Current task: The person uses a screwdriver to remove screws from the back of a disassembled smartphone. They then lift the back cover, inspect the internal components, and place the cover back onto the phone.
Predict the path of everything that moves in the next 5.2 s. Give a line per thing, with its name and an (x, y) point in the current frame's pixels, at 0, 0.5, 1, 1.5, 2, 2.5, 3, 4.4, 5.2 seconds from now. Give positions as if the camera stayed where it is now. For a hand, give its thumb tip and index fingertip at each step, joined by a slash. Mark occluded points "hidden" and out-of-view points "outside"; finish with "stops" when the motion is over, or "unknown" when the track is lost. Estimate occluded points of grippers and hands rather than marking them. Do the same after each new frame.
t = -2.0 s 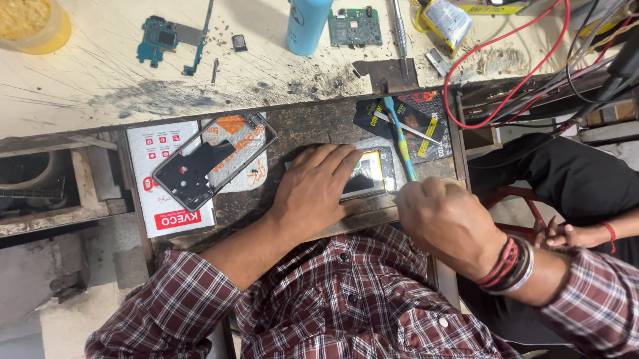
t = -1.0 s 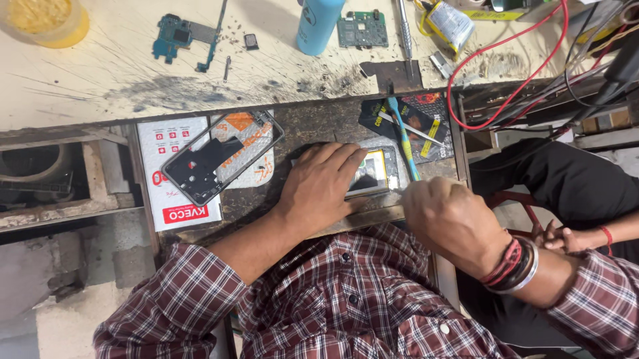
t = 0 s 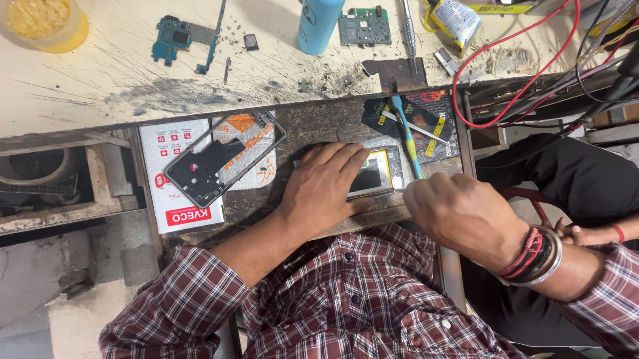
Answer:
blue precision screwdriver: (407, 192) (407, 190) (409, 189) (422, 187) (435, 192) (416, 189) hidden (410, 188) (415, 189)
left hand: (365, 206)/(362, 149) (366, 209)/(363, 150) (375, 213)/(372, 154) (390, 198)/(393, 185) (373, 184)/(379, 182) (369, 183)/(376, 183) stops
right hand: (423, 203)/(427, 200) (435, 195)/(435, 191) (442, 197)/(438, 191) (452, 195)/(428, 183) (450, 196)/(442, 186) (444, 209)/(429, 195) (436, 202)/(433, 196) (439, 202)/(431, 194) (444, 204)/(434, 194)

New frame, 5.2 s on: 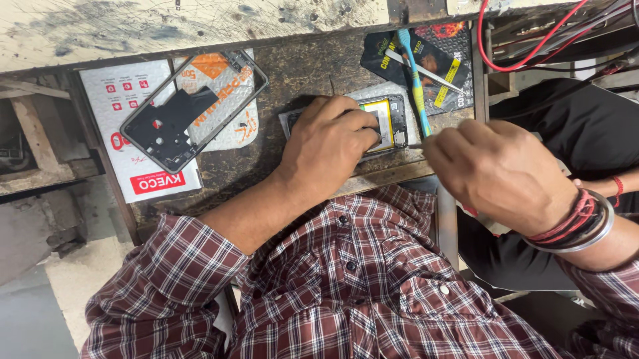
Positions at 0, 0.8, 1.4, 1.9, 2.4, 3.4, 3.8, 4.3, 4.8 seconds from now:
blue precision screwdriver: (419, 146) (442, 144) (455, 122) (482, 115) (487, 124) (431, 129) hidden hidden hidden
left hand: (362, 141)/(370, 139) (375, 134)/(386, 129) (421, 111)/(430, 99) outside outside (367, 150)/(375, 108) (364, 154)/(374, 107) (363, 154)/(371, 109) (359, 156)/(369, 110)
right hand: (453, 164)/(442, 152) (438, 150)/(438, 133) (452, 123)/(461, 111) (480, 117)/(490, 107) (480, 125)/(491, 117) (461, 143)/(437, 123) (449, 133)/(463, 137) (439, 142)/(445, 139) (438, 143)/(445, 145)

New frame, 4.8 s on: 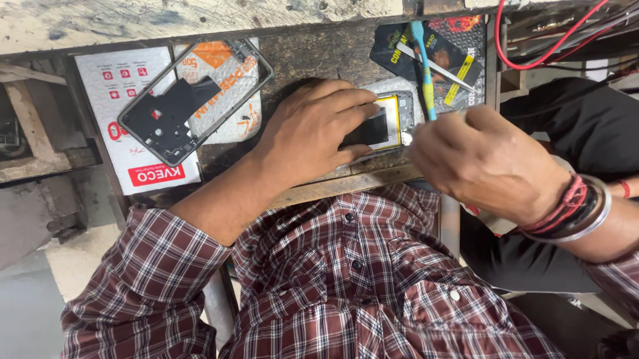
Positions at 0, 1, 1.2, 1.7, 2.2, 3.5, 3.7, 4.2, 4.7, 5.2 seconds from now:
blue precision screwdriver: hidden hidden hidden (418, 131) (427, 126) (457, 105) (435, 104) (431, 102) (426, 101) (464, 113)
left hand: (360, 156)/(372, 108) (364, 155)/(373, 109) (365, 155)/(373, 109) (366, 155)/(374, 108) (367, 155)/(375, 109) (367, 140)/(371, 134) (365, 139)/(371, 135) (361, 139)/(369, 136) (361, 138)/(368, 136) (366, 139)/(371, 136)
right hand: (443, 145)/(450, 148) (459, 141)/(435, 125) (451, 145)/(438, 132) (455, 140)/(445, 132) (468, 150)/(434, 124) (463, 128)/(440, 113) (464, 114)/(467, 117) (461, 110)/(448, 97) (464, 125)/(458, 116) (455, 119)/(456, 101)

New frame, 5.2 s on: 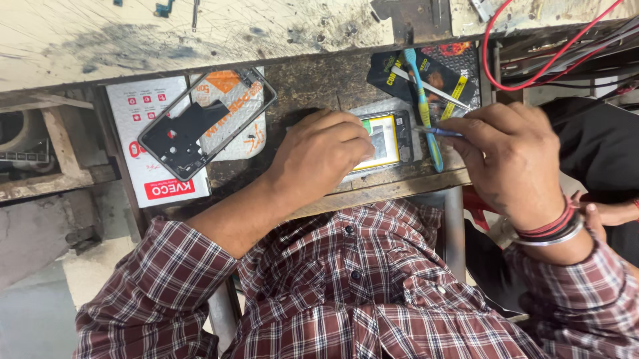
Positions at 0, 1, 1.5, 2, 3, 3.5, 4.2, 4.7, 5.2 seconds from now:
opened smartphone: (357, 144) (357, 144) (357, 144) (357, 144) (366, 152) (415, 153) (399, 166) (378, 158) (340, 115)
blue precision screwdriver: (446, 133) (459, 137) (493, 134) (490, 133) (456, 120) stops
left hand: (362, 156)/(366, 153) (434, 105)/(435, 94) unknown
right hand: (443, 137)/(443, 121) (450, 137)/(458, 123) (483, 136)/(493, 125) (482, 140)/(491, 123) (434, 152)/(449, 124) (493, 164)/(488, 149) (465, 169)/(490, 158) (458, 179)/(479, 176) (489, 150)/(502, 146)

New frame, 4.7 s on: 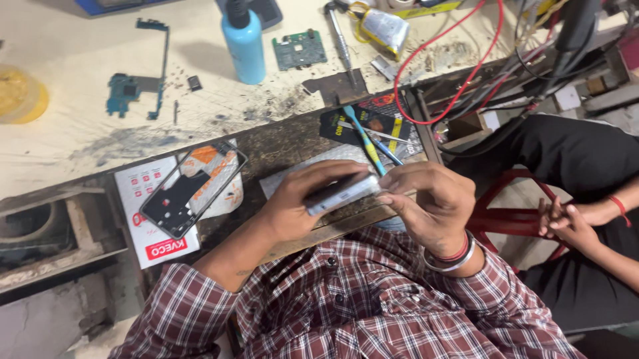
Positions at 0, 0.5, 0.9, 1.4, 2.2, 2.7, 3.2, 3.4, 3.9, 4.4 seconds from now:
opened smartphone: (339, 192) (302, 162) (298, 166) (309, 176) (300, 160) (293, 159) (291, 159) (294, 158) stops
thin yellow cable: hidden hidden hidden hidden (442, 122) (434, 121) (463, 127) hidden hidden hidden
left hand: (350, 201)/(359, 169) (313, 171)/(332, 141) (302, 172)/(322, 126) (297, 164)/(320, 132) (324, 165)/(273, 137) (319, 161)/(267, 140) (315, 160)/(264, 138) (316, 160)/(265, 139) (326, 163)/(257, 138) (331, 160)/(255, 136)
right hand: (383, 195)/(398, 190) (414, 170)/(424, 165) (476, 55)/(490, 50) (478, 91)/(483, 89) (344, 209)/(352, 204) (333, 201)/(340, 201) (410, 170)/(416, 175) (475, 132)/(464, 121) (332, 193)/(329, 179) (338, 192)/(333, 175)

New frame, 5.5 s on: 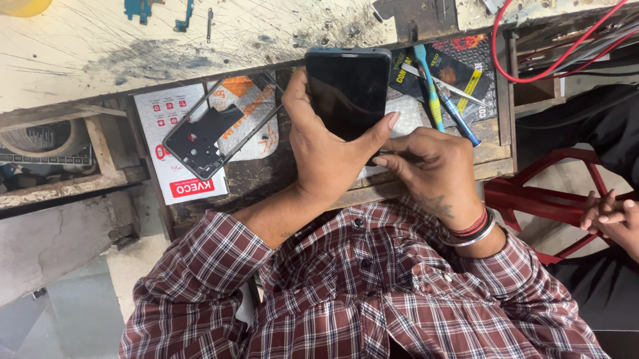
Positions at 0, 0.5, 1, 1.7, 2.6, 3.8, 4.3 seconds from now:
opened smartphone: (347, 102) (347, 102) (353, 104) (360, 128) (390, 136) (394, 143) (384, 150)
left hand: (393, 119)/(310, 73) (392, 119)/(310, 71) (389, 124)/(320, 64) (356, 113)/(402, 89) (401, 135)/(411, 106) (398, 130)/(405, 109) (403, 140)/(417, 121)
right hand: (379, 161)/(385, 144) (391, 155)/(395, 147) outside outside (379, 207)/(354, 197) (385, 182)/(368, 179) (421, 125)/(428, 102)

